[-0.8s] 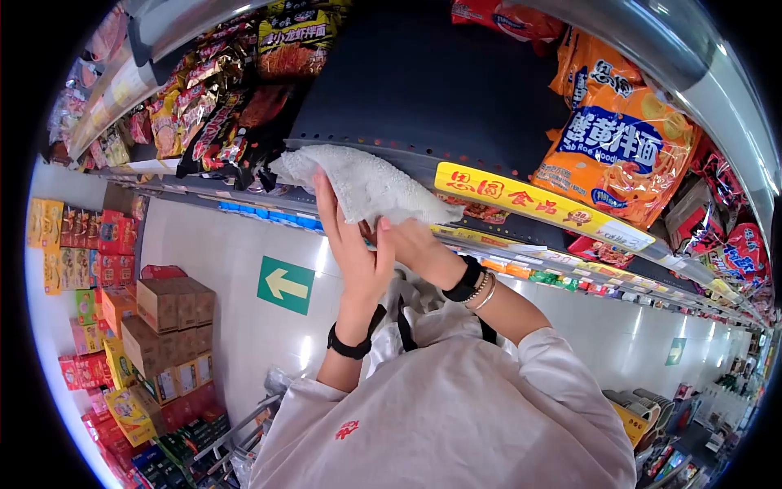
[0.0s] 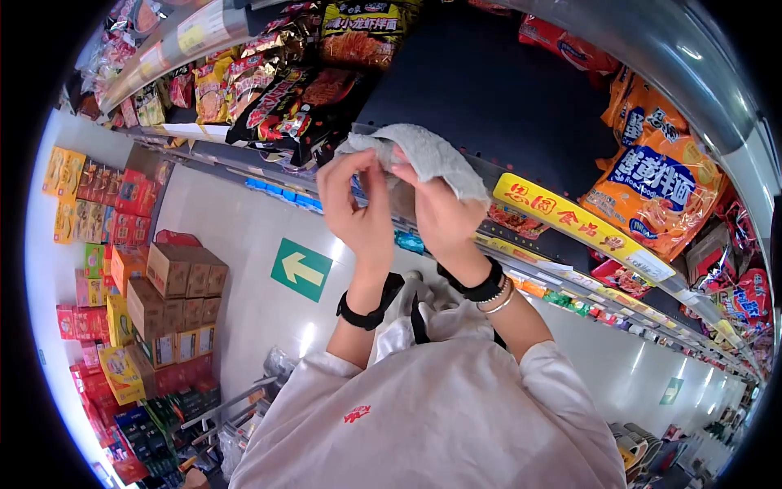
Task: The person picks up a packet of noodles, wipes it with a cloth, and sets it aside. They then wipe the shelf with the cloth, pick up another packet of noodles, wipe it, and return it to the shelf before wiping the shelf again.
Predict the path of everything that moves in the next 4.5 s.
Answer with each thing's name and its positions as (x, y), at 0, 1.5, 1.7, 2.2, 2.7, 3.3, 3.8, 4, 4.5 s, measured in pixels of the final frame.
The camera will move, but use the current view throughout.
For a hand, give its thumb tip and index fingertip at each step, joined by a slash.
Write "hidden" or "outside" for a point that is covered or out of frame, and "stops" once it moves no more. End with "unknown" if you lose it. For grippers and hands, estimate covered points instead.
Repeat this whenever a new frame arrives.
white-grey cleaning cloth: (422, 154) (482, 194) (552, 221) (604, 258) (559, 230) (595, 246) (631, 266) (613, 255) (546, 221)
left hand: (378, 165)/(365, 150) (465, 208)/(447, 183) (529, 236)/(519, 208) (483, 197)/(491, 175) (476, 198)/(483, 182) (476, 195)/(479, 181) (482, 195)/(481, 178) (483, 196)/(483, 178) (471, 198)/(480, 178)
right hand: (404, 176)/(393, 159) (497, 220)/(488, 207) (559, 248)/(556, 228) (596, 261)/(627, 250) (521, 230)/(529, 208) (555, 239)/(570, 222) (612, 264)/(623, 250) (578, 250)/(583, 234) (512, 226)/(510, 203)

